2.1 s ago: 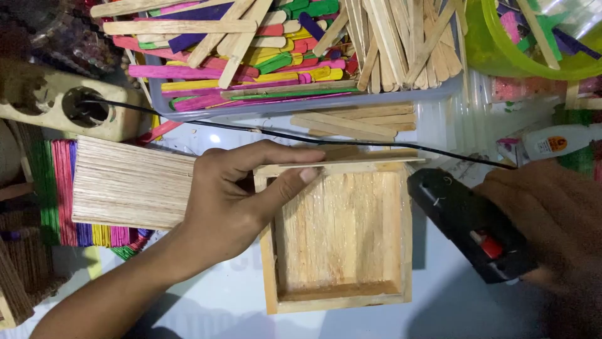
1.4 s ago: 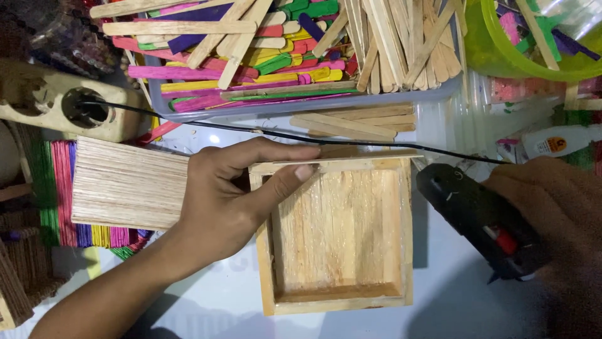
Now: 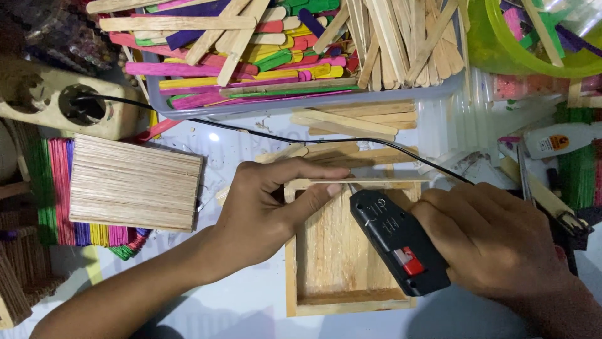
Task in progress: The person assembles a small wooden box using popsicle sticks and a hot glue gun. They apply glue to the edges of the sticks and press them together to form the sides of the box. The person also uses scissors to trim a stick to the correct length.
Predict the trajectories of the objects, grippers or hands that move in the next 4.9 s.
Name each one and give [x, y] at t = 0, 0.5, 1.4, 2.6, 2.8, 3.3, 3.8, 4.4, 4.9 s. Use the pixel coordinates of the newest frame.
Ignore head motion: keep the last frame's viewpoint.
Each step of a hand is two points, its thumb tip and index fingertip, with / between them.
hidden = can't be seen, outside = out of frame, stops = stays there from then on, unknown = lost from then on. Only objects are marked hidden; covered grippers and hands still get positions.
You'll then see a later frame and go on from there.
black hot glue gun: [399, 241] [412, 239] [408, 242] [412, 240] [419, 238] [434, 231] [423, 232] [401, 237] [432, 231]
left hand: [335, 186]/[346, 172] [330, 183]/[342, 169] [335, 184]/[344, 169] [331, 182]/[340, 167] [330, 182]/[339, 167] [327, 178]/[336, 163] [327, 179]/[334, 164] [332, 181]/[341, 167] [325, 177]/[332, 162]
right hand: [421, 223]/[418, 212] [428, 229]/[429, 209] [422, 229]/[417, 208] [423, 229]/[417, 204] [431, 225]/[428, 204] [452, 239]/[441, 194] [431, 236]/[432, 194] [430, 227]/[410, 194] [450, 229]/[439, 191]

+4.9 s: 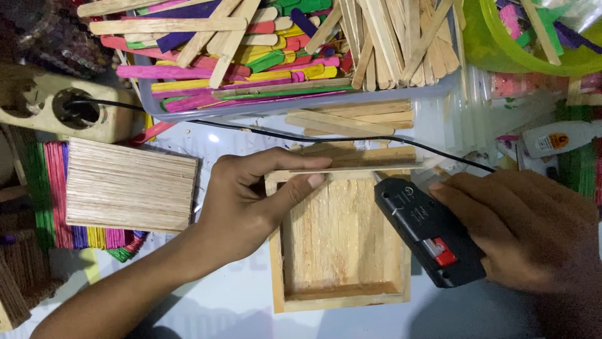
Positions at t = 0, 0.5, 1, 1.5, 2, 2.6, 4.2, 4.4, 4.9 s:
wooden popsicle-stick box: [340, 240] [342, 245] [333, 241] [312, 234] [295, 230] [330, 288] [346, 273] [349, 277] [349, 281]
black hot glue gun: [429, 231] [413, 238] [441, 235] [482, 235] [463, 247] [425, 213] stops
left hand: [320, 177]/[327, 163] [323, 184]/[333, 166] [312, 179]/[324, 161] [292, 170]/[302, 146] [277, 160]/[285, 140] [280, 248]/[323, 250] [322, 226]/[346, 216] [327, 237]/[353, 224] [338, 239]/[361, 228]
right hand: [447, 229]/[436, 190] [419, 235]/[420, 195] [457, 227]/[445, 188] [490, 238]/[490, 169] [479, 238]/[452, 191] [404, 231]/[392, 189] unknown

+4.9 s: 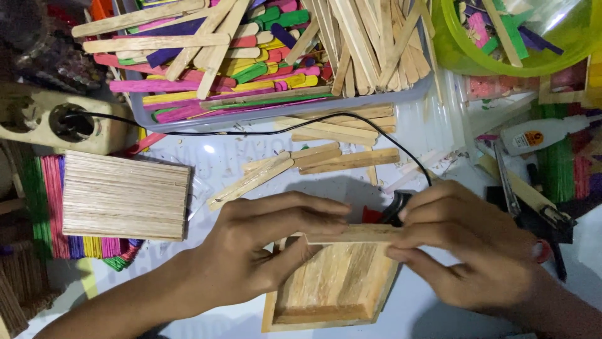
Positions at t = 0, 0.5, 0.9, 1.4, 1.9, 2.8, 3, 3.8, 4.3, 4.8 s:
wooden popsicle-stick box: [334, 277] [328, 275] [335, 271] [342, 272] [391, 238] [368, 256] [368, 256] [369, 256] [407, 245] [390, 253]
left hand: [320, 236]/[342, 224] [306, 212]/[318, 197] [312, 210]/[324, 193] [315, 215]/[330, 194] [194, 191]/[215, 214] [292, 187]/[321, 165] [298, 185]/[305, 166] [297, 187]/[297, 177] [164, 127]/[198, 160] [297, 265]/[339, 217]
right hand: [389, 246]/[401, 234] [515, 198]/[485, 182] [412, 233]/[405, 198] [423, 222]/[423, 189] [483, 194]/[488, 157] [444, 192]/[439, 165] [444, 193]/[436, 164] [441, 193]/[432, 166] [489, 180]/[484, 147] [494, 275]/[486, 253]

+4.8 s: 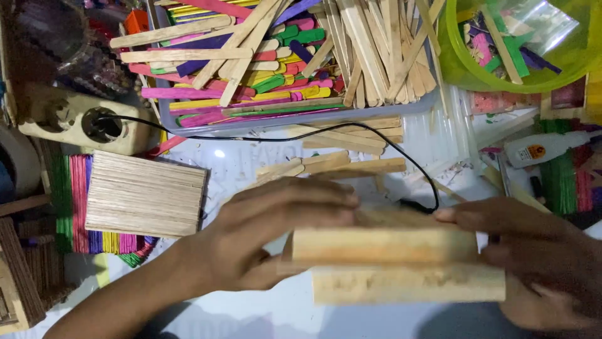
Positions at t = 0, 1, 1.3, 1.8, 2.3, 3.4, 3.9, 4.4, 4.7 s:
wooden popsicle-stick box: [395, 254] [376, 234] [372, 242] [392, 236] [357, 219] [367, 228] [369, 238] [364, 244] [364, 236]
left hand: [309, 258]/[348, 217] [295, 237]/[321, 209] [297, 229]/[318, 186] [300, 232]/[296, 164] [300, 191]/[303, 142] [303, 187]/[312, 144] [290, 171]/[309, 150] [284, 182]/[307, 165] [281, 183]/[308, 153]
right hand: [496, 280]/[489, 259] [476, 293]/[476, 256] [466, 303]/[479, 282] [501, 269]/[495, 247] [556, 165]/[558, 162] [438, 193]/[451, 146] [435, 194]/[451, 149] [431, 199]/[444, 152] [435, 198]/[455, 155]

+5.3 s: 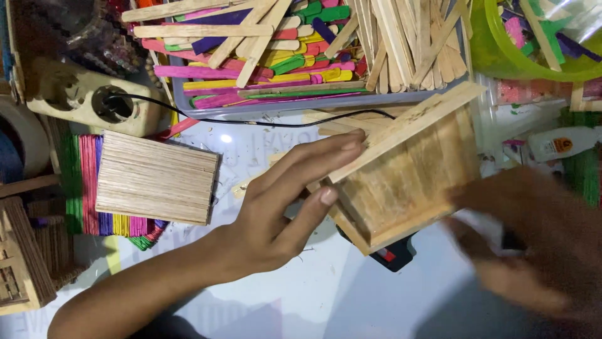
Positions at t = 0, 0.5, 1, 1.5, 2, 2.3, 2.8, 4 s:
wooden popsicle-stick box: [404, 174] [411, 173] [406, 166] [396, 168] [387, 168] [381, 167] [384, 169] [464, 134]
left hand: [329, 189]/[351, 149] [333, 197]/[350, 170] [327, 195]/[343, 173] [327, 191]/[330, 157] [331, 189]/[324, 162] [326, 183]/[315, 151] [312, 179]/[315, 143] [175, 154]/[189, 153]
right hand: [451, 221]/[449, 192] [346, 204]/[347, 198] [358, 194]/[349, 192] [353, 198]/[347, 187] [352, 192]/[358, 188] [359, 192]/[356, 187] [317, 202]/[332, 177] [355, 187]/[378, 191]

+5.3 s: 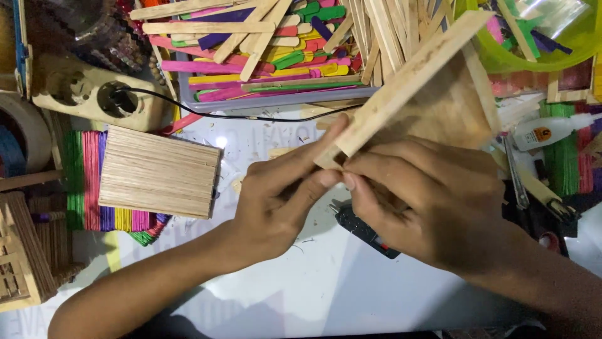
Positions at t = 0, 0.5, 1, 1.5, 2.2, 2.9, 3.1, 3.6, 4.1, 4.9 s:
wooden popsicle-stick box: [419, 108] [370, 97] [367, 113] [354, 92] [391, 133] [386, 151] [384, 154] [364, 195] [363, 189] [362, 200]
black hot glue gun: [369, 229] [369, 229] [369, 229] [447, 262] hidden [389, 195] [378, 198] [371, 195] [357, 189] [348, 184]
left hand: [333, 172]/[336, 119] [267, 113]/[274, 71] [281, 129]/[275, 58] [273, 129]/[276, 55] [313, 159]/[323, 92] [318, 148]/[330, 94] [315, 146]/[329, 97] [306, 136]/[335, 113] [311, 136]/[332, 119] [315, 137]/[332, 127]
right hand: [351, 170]/[349, 161] [535, 220]/[510, 220] [429, 210]/[380, 208] [441, 225]/[438, 201] [409, 194]/[406, 155] [424, 205]/[418, 159] [416, 208]/[408, 160] [404, 211]/[403, 168] [386, 204]/[383, 172] [387, 193]/[382, 175]

